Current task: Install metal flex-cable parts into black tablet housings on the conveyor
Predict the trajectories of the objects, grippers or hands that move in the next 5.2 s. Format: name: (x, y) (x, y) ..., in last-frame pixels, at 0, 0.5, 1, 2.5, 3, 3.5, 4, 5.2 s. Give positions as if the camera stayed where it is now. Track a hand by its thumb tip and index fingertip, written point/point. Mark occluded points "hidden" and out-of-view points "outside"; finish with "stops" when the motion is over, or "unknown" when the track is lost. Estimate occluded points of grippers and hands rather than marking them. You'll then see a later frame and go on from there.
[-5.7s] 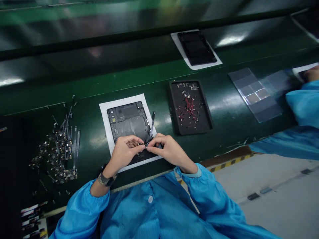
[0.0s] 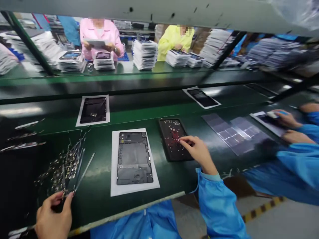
metal flex cable: hidden hidden (111, 177) (126, 166) (127, 167) (127, 167) (114, 139) (140, 148)
right hand: (179, 140)/(178, 140) (170, 137)/(170, 138) (174, 129)/(174, 131) (136, 163)/(136, 165) (134, 165)/(136, 167) (133, 165)/(134, 166) (141, 169)/(140, 171) (141, 173)/(143, 175)

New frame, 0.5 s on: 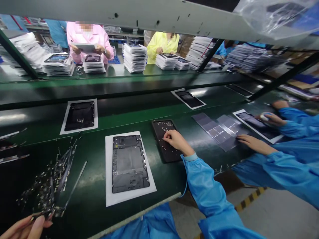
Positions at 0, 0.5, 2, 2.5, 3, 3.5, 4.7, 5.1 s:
metal flex cable: hidden (105, 188) (121, 174) (122, 175) (122, 174) (107, 146) (135, 154) (135, 154)
right hand: (164, 138)/(164, 139) (167, 131)/(167, 132) (131, 168)/(132, 170) (130, 170)/(131, 172) (128, 171)/(130, 172) (137, 173)/(137, 175) (137, 177)/(139, 180) (136, 178)/(138, 180)

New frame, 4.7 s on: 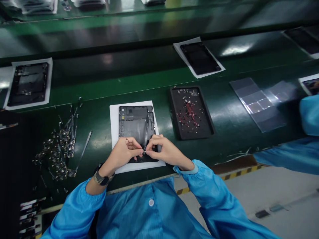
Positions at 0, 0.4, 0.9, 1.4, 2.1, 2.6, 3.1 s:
black tablet housing on white sheet: (137, 133) (137, 133) (137, 133) (137, 135) (124, 102) (109, 61) (109, 61)
black tablet housing on white sheet: (200, 58) (200, 58) (200, 58) (200, 58) (200, 58) (190, 50) (182, 52)
metal flex cable: (147, 133) (147, 133) (145, 131) (113, 55) stops
left hand: (147, 152)/(141, 150) (147, 153)/(141, 151) (137, 148)/(137, 149) (126, 104)/(125, 105) unknown
right hand: (146, 152)/(148, 154) (145, 153)/(147, 154) (144, 148)/(141, 145) (160, 130)/(156, 131) (167, 125)/(160, 125) stops

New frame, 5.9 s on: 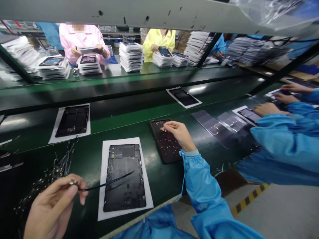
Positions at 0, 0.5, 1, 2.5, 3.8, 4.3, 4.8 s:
metal flex cable: (104, 184) (108, 173) (101, 196) (113, 197) (121, 166) (127, 162) (131, 166)
left hand: (79, 184)/(76, 181) (88, 170)/(88, 166) (93, 178)/(95, 169) (120, 174)/(124, 172) (103, 164)/(103, 153) (122, 173)/(122, 161) (127, 183)/(128, 174)
right hand: (162, 126)/(164, 126) (159, 128)/(161, 129) (149, 137)/(151, 138) (123, 174)/(124, 176) (136, 193)/(139, 197) (132, 190)/(131, 194) (131, 191)/(131, 198)

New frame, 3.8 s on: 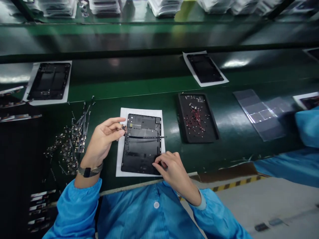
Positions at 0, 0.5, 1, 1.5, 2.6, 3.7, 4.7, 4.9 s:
black tablet housing on white sheet: (142, 144) (142, 144) (142, 144) (142, 144) (142, 144) (135, 143) (97, 84) (97, 84)
black tablet housing on white sheet: (205, 68) (205, 68) (205, 68) (205, 68) (205, 68) (205, 68) (185, 61) (183, 62)
metal flex cable: (142, 137) (144, 138) (158, 139) (168, 140) (174, 139) (141, 55) stops
left hand: (127, 131)/(125, 120) (145, 144)/(144, 131) (148, 153)/(148, 145) (150, 160)/(149, 154) (152, 162)/(149, 159) (134, 111)/(134, 111) (175, 86)/(173, 82) (178, 88)/(176, 82)
right hand: (153, 162)/(156, 166) (151, 159)/(149, 162) (150, 161)/(149, 166) (150, 160)/(150, 166) (151, 160)/(152, 166) (175, 108)/(169, 109) (194, 101)/(186, 101) (199, 100)/(191, 100)

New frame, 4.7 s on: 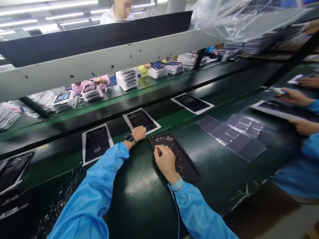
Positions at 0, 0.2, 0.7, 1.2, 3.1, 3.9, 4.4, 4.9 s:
black tablet housing on white sheet: (142, 121) (141, 122) (133, 157) (129, 204) stops
metal flex cable: hidden hidden hidden hidden hidden hidden (102, 182) (122, 179)
left hand: (145, 135)/(144, 132) (147, 136)/(145, 132) (118, 182)/(125, 180) outside (61, 219)/(62, 210) unknown
right hand: (157, 148)/(153, 148) (161, 146)/(157, 146) (169, 150)/(165, 150) (173, 161)/(167, 158) unknown

